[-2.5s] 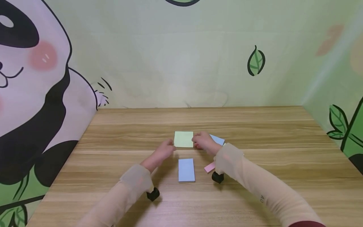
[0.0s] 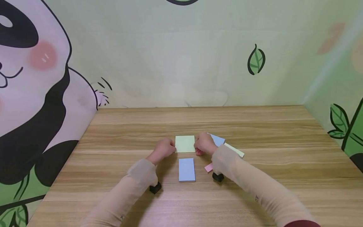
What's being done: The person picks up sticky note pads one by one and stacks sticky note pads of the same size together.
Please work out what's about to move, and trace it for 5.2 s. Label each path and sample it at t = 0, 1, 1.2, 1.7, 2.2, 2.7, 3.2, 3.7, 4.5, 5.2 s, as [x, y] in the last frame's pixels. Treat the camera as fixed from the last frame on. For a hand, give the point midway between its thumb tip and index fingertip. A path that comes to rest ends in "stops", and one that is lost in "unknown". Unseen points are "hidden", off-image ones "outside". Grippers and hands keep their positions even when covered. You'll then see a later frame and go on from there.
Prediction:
blue square sticky note pad: [217, 140] [217, 140] [217, 140] [217, 140] [217, 140] [217, 140] [211, 143] [211, 144] [212, 145] [213, 146]
left hand: [172, 147] [173, 150] [173, 149] [177, 145] [184, 145] [190, 145] [194, 146] [195, 147] [196, 149] [195, 146]
right hand: [193, 144] [194, 146] [194, 146] [199, 142] [205, 142] [209, 142] [213, 142] [215, 142] [217, 142] [219, 142]

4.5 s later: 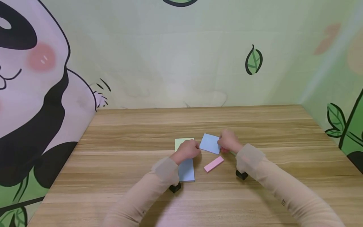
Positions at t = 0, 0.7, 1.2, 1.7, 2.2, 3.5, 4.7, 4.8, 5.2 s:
blue square sticky note pad: [210, 144] [210, 145] [211, 145] [210, 145] [210, 145] [209, 146] [207, 146] [206, 145] [198, 144]
left hand: [195, 149] [194, 146] [196, 145] [197, 145] [197, 145] [174, 143] stops
right hand: [216, 142] [217, 142] [215, 140] [214, 139] [212, 138] [202, 140] [199, 138] [198, 138] [193, 137]

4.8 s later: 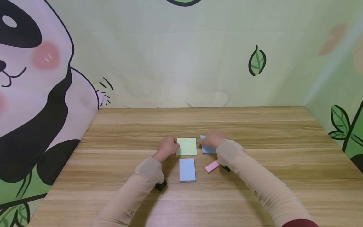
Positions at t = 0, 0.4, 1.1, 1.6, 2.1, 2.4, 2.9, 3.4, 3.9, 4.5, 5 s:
blue square sticky note pad: [209, 145] [202, 144] [195, 145] [191, 146] [189, 146] stops
right hand: [200, 138] [195, 137] [187, 139] [186, 139] [183, 140] [182, 142] [182, 140] [194, 136] stops

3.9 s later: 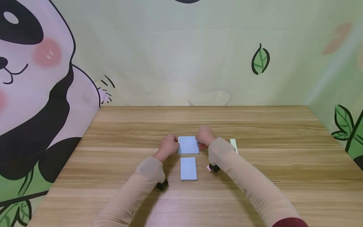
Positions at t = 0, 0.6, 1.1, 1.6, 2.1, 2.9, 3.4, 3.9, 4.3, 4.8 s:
left hand: [176, 141] [176, 141] [176, 142] [177, 143] [177, 143] [177, 143] [177, 142] [177, 141] [183, 141] [193, 148]
right hand: [196, 137] [196, 138] [194, 137] [192, 137] [191, 137] [194, 137] [199, 141] [203, 146] [206, 149] [213, 156]

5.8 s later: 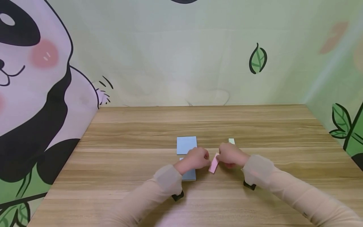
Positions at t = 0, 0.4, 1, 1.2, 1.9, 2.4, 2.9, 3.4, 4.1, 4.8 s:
narrow pink sticky note pad: [214, 163] [214, 163] [214, 163] [214, 162] [213, 157] [212, 154] [212, 154] [211, 155] [209, 150] [209, 150]
left hand: [205, 158] [205, 157] [206, 158] [206, 158] [207, 156] [206, 153] [206, 153] [205, 151] [213, 144] [221, 146]
right hand: [216, 156] [214, 155] [212, 156] [212, 155] [210, 151] [210, 146] [209, 146] [212, 146] [220, 141] [228, 139]

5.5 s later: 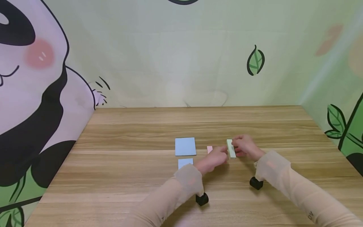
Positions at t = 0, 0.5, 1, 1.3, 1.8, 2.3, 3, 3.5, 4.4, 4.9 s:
narrow green sticky note pad: [231, 148] [231, 149] [232, 153] [232, 155] [232, 155] [231, 156] [232, 156] [231, 155] [219, 154] [213, 155]
left hand: [224, 150] [225, 153] [225, 156] [224, 156] [224, 152] [224, 152] [209, 142] [206, 147] [205, 150] [205, 151]
right hand: [226, 139] [226, 141] [226, 145] [226, 147] [224, 148] [224, 148] [224, 150] [223, 150] [213, 148] [206, 148]

